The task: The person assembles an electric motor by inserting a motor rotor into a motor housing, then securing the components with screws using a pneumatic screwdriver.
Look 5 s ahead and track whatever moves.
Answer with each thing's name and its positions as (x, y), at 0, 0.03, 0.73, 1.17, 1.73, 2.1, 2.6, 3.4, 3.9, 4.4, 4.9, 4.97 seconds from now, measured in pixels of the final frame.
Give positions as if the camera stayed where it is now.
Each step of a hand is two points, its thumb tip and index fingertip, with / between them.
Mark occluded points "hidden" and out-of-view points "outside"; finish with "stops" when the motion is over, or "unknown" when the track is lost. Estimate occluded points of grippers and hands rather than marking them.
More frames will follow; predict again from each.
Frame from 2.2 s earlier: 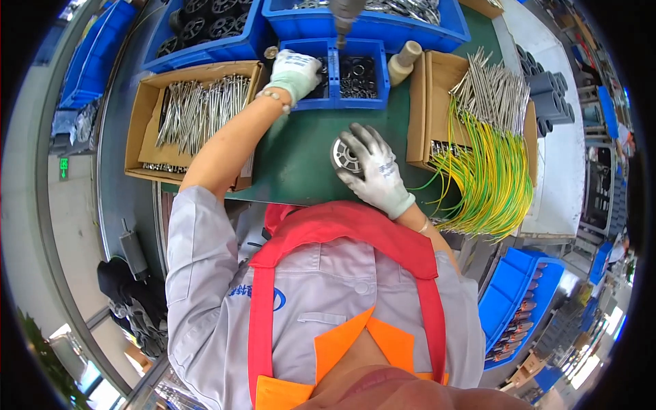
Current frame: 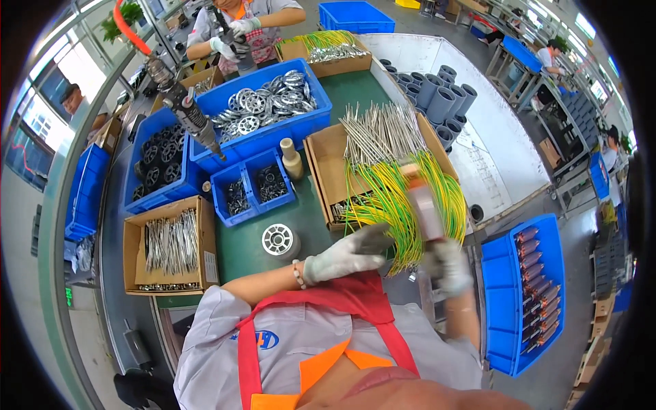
silver motor end cap: (277, 239) (277, 239) (277, 239) (279, 242) (276, 244) (271, 248) (282, 245) (286, 236) stops
motor rotor with copper windings: (424, 210) (397, 215) (318, 244) (317, 243) (287, 230) (261, 231) (274, 227) (283, 227) (287, 221) (282, 225) stops
beige plastic guide sleeve: (292, 160) (292, 160) (292, 160) (292, 160) (292, 160) (292, 160) (292, 157) (255, 197) stops
left hand: (383, 264)/(391, 239) (375, 258)/(383, 234) (310, 277)/(308, 238) (295, 260)/(278, 229) (293, 256)/(280, 226) (294, 252)/(274, 222) (307, 259)/(279, 223) (285, 257)/(268, 232) (268, 256)/(263, 232) (261, 276)/(251, 260) (274, 277)/(274, 267) (285, 275)/(289, 264)
right hand: (436, 241)/(432, 247) (414, 249)/(411, 253) (329, 266)/(320, 236) (320, 254)/(317, 244) (279, 238)/(274, 231) (265, 236)/(263, 224) (295, 149)/(306, 130) (350, 147)/(354, 118) (481, 210)/(480, 210) (470, 208)/(470, 210) (499, 138)/(495, 133) (499, 137)/(493, 130)

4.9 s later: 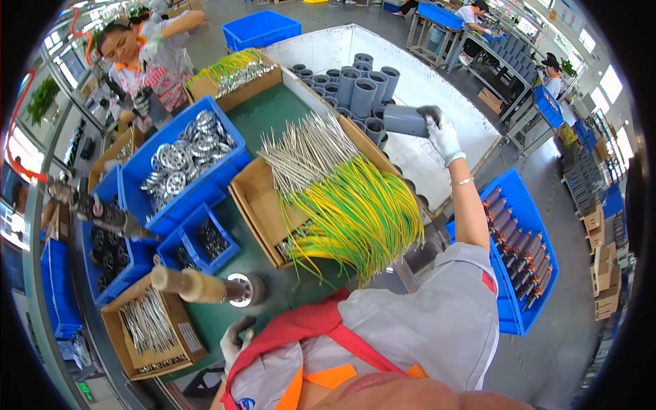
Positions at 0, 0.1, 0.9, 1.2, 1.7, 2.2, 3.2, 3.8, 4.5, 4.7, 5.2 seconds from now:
motor rotor with copper windings: (232, 290) (232, 290) hidden hidden hidden hidden (260, 292) (252, 292) (243, 290) (245, 294) (227, 297)
beige plastic guide sleeve: (192, 285) (192, 285) (192, 285) (209, 294) (153, 323) (179, 330) (213, 217) stops
gray cylindrical motor housing: (406, 121) (401, 123) (214, 352) (121, 287) (171, 316) (216, 314) (251, 294) (246, 297) (238, 294) (240, 297) (223, 300)
left hand: (250, 331)/(246, 320) (257, 328)/(257, 315) (211, 364)/(223, 305) (146, 307)/(117, 253) (211, 329)/(169, 262) (242, 325)/(235, 288) (264, 307)/(229, 279) (269, 305)/(235, 283) (272, 306)/(227, 278) (272, 308)/(229, 281) unknown
right hand: (427, 117)/(421, 112) (425, 119)/(417, 113) (230, 258)/(218, 224) (227, 304)/(202, 262) (178, 325)/(132, 305) (194, 319)/(165, 315) (232, 237)/(216, 201) (253, 319)/(226, 272) (252, 330)/(213, 268) (257, 331)/(216, 270) (260, 327)/(215, 275)

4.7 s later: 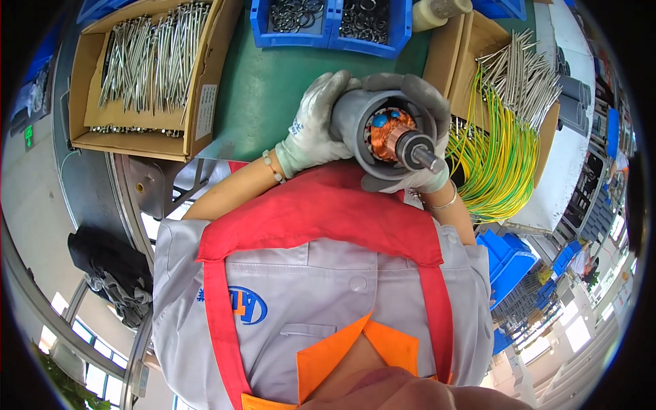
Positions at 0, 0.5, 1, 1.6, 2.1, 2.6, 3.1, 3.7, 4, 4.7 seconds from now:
black spoked motor end cap: hidden hidden hidden hidden hidden (135, 81) (189, 131) (468, 279) (519, 160) (487, 195)
right hand: (367, 200)/(409, 78) (372, 197)/(401, 82) (457, 44)/(433, 0) (372, 23)/(368, 16) (367, 26)/(363, 14) (451, 86)/(440, 62) (431, 168)/(419, 160) (383, 249)/(479, 106) (436, 175)/(524, 95) (396, 231)/(491, 104)

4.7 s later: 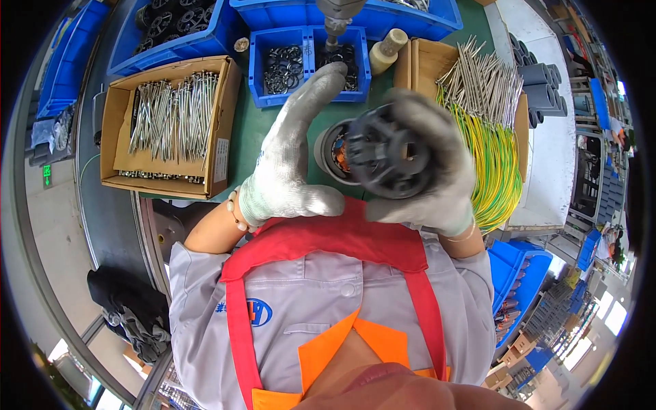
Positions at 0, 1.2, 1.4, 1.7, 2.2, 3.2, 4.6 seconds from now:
gray cylindrical motor housing: (336, 153) (326, 167) (321, 167) (324, 161) (325, 160) (328, 160) hidden
black spoked motor end cap: (392, 152) (361, 153) stops
long steel bolt: hidden hidden hidden hidden (159, 97) (322, 55) (376, 123)
left hand: (343, 212)/(331, 77) (194, 121)/(188, 118) (198, 114)/(190, 115) (202, 95)/(189, 99) (150, 93)/(158, 85) (320, 77)/(322, 28) (364, 197)/(367, 107)
right hand: (368, 223)/(400, 103) (345, 185)/(375, 113) (348, 185)/(376, 112) (365, 197)/(370, 118) (464, 79)/(467, 76) (516, 146)/(506, 127) (384, 207)/(371, 188)

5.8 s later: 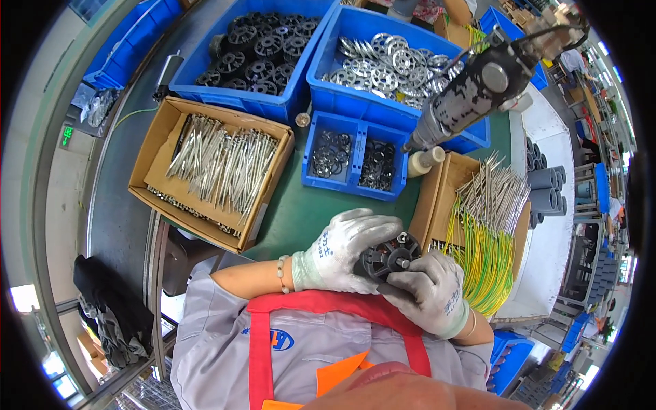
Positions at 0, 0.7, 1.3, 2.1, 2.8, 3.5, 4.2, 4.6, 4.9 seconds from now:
black spoked motor end cap: (390, 259) (392, 251) (390, 260) (392, 259) (392, 268) (393, 258) (395, 248) (393, 241) (388, 239)
long steel bolt: (403, 238) (411, 233) (407, 235) (403, 236) (392, 293) (402, 234) (406, 222) (401, 216) hidden
long bolt with yellow-green ground wire: hidden hidden (423, 287) (420, 277) (417, 266) (392, 278) (393, 265) (392, 258) (414, 264)
pneumatic screwdriver: (477, 90) (477, 90) (477, 90) (477, 90) (477, 90) (451, 84) (507, 181) (539, 248) (512, 250)
left hand: (378, 293)/(396, 227) (376, 291)/(399, 221) (385, 284)/(401, 220) (400, 291)/(398, 229) (401, 301)/(406, 234) (397, 290)/(401, 224) (406, 280)/(398, 210) (404, 274)/(393, 204) (403, 268)/(395, 206)
right hand: (386, 293)/(395, 281) (391, 291)/(393, 276) (396, 287)/(397, 275) (414, 297)/(391, 280) (412, 262)/(407, 236) (444, 103)/(439, 83) (440, 258)/(470, 221) (449, 297)/(465, 270) (423, 299)/(462, 240)

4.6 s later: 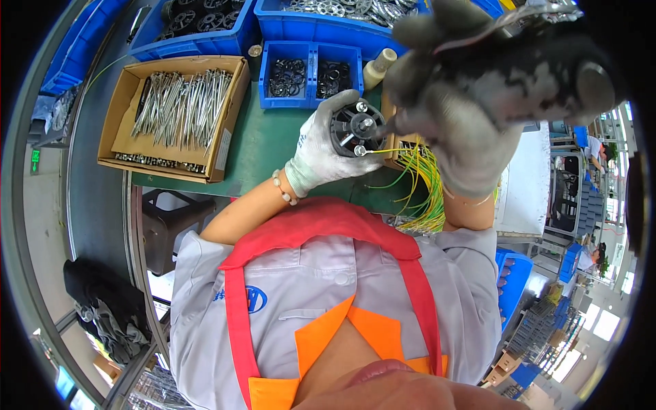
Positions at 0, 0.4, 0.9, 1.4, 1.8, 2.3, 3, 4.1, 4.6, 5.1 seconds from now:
black spoked motor end cap: (358, 129) (352, 129) (355, 52) hidden hidden hidden hidden (355, 122) (361, 142) (362, 138)
long bolt with yellow-green ground wire: (362, 151) (386, 155) (391, 66) (399, 81) (402, 88) hidden hidden (363, 141) (368, 163) (371, 160)
pneumatic screwdriver: (502, 82) (477, 95) hidden hidden hidden (424, 94) hidden (500, 75) (467, 48) (517, 114)
left hand: (378, 167)/(351, 97) (376, 164)/(353, 98) (373, 67)/(365, 61) (364, 47)/(358, 49) (367, 48)/(360, 47) (364, 52)/(358, 43) (370, 54)/(358, 47) (376, 152)/(345, 88) (382, 174)/(356, 107) (384, 170)/(352, 104)
right hand: (413, 100)/(405, 40) (390, 124)/(396, 31) (374, 105)/(416, 72) (316, 131)/(346, 103) (318, 135)/(345, 101) (319, 139)/(338, 105) (317, 137)/(347, 104) (468, 42)/(424, 11) (398, 41)/(373, 49) (448, 100)/(432, 23)

